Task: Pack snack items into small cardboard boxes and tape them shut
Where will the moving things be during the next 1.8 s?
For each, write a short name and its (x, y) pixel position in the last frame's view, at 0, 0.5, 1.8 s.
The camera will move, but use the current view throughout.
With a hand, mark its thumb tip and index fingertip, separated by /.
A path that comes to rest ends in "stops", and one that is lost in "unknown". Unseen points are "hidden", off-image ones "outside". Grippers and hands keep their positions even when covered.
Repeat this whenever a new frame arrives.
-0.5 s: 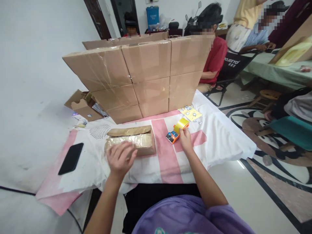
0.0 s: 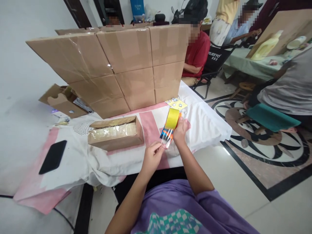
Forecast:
orange and blue tape dispenser with yellow tape: (170, 126) (185, 128) (167, 124)
left hand: (164, 143)/(167, 148) (147, 145)/(149, 144) (121, 139)/(117, 131)
right hand: (179, 116)/(174, 124) (195, 112)/(185, 116) (155, 101)/(158, 97)

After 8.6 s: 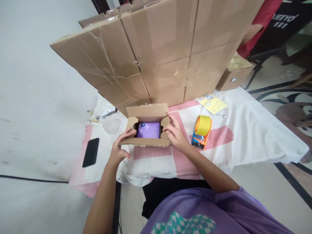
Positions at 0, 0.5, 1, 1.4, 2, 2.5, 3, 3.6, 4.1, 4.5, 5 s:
orange and blue tape dispenser with yellow tape: (201, 131) (201, 131) (201, 131) (201, 131) (200, 132) (202, 166) (228, 208) (221, 178) (252, 181) (280, 185) (207, 141)
left hand: (126, 153)/(127, 133) (135, 130)/(126, 122) (136, 132)/(138, 134) (133, 132)/(136, 134) (150, 134)/(149, 123) (167, 174)/(169, 187) (177, 232)/outside (209, 206)/(205, 202) (212, 200)/(203, 199) (181, 174)/(179, 177) (158, 173)/(161, 163)
right hand: (165, 132)/(161, 130) (170, 123)/(168, 109) (168, 129)/(162, 125) (168, 129)/(162, 125) (195, 131)/(201, 128) (213, 169)/(200, 156) (264, 226)/(227, 180) (240, 181)/(221, 173) unknown

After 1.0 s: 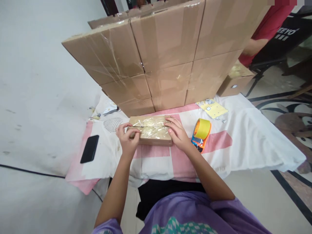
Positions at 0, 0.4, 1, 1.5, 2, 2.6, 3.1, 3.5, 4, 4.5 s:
orange and blue tape dispenser with yellow tape: (201, 135) (201, 135) (199, 135) (200, 168) (223, 207) (218, 179) (248, 184) (274, 189) (206, 144) (206, 138)
left hand: (137, 131)/(139, 133) (134, 130)/(136, 133) (150, 134)/(150, 124) (165, 172)/(167, 185) (173, 227)/outside (204, 206)/(201, 203) (208, 201)/(199, 201) (178, 174)/(177, 178) (156, 171)/(159, 161) (170, 199)/(171, 184)
right hand: (169, 129)/(163, 125) (169, 130)/(162, 125) (195, 134)/(200, 131) (210, 171)/(198, 157) (256, 225)/(223, 181) (236, 182)/(218, 175) unknown

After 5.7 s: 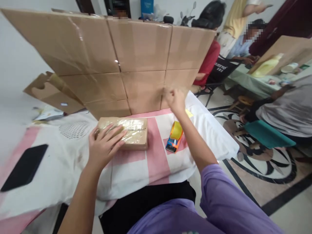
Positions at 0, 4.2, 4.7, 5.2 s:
small cardboard box: (123, 133) (195, 93) stops
small cardboard box: (55, 94) (99, 171) (129, 130) hidden
white snack pouch: (49, 114) (49, 114) (36, 104) (22, 93)
left hand: (122, 140)/(127, 131) (28, 174)/(36, 168) unknown
right hand: (165, 102)/(167, 96) (129, 151)/(116, 147) (141, 148)/(150, 123) unknown

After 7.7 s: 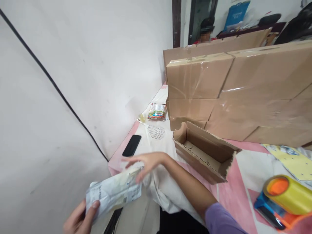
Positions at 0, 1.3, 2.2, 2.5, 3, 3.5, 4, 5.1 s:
small cardboard box: (205, 151) (206, 156) (209, 161) (209, 165) (209, 165) (209, 165) (209, 165) (205, 155)
orange and blue tape dispenser with yellow tape: (283, 203) (283, 203) (284, 218) (293, 221) outside outside (295, 210) (295, 210)
white snack pouch: (115, 192) (203, 143) hidden hidden hidden hidden hidden hidden
left hand: (102, 198)/(99, 199) (185, 146)/(181, 142) (213, 157)/(212, 154) (272, 225)/(265, 218) outside (207, 175)/(203, 169) (254, 209)/(239, 191) (207, 166)/(215, 158)
right hand: (136, 170)/(126, 157) (240, 147)/(232, 134) (300, 210)/(274, 197) outside/(282, 223) outside outside (278, 207)/(270, 198) (297, 151)/(292, 150)

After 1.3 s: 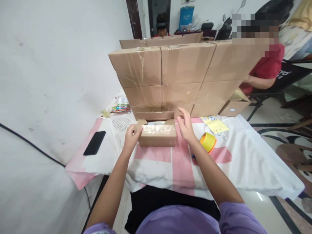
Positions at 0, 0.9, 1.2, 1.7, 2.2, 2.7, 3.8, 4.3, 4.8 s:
orange and blue tape dispenser with yellow tape: (207, 144) (197, 154) (193, 150) (208, 152) (213, 152) (205, 149) stops
left hand: (141, 127)/(140, 125) (160, 129)/(162, 129) (185, 157)/(184, 156) (192, 177)/(187, 181) (152, 142)/(151, 140) (171, 149)/(169, 145) (159, 139)/(164, 131) unknown
right hand: (174, 118)/(172, 111) (200, 145)/(194, 144) (205, 151)/(191, 155) (232, 145)/(211, 144) (226, 146)/(211, 144) (183, 144)/(182, 142) (210, 116)/(208, 116) (210, 119)/(210, 120) (224, 128)/(221, 124)

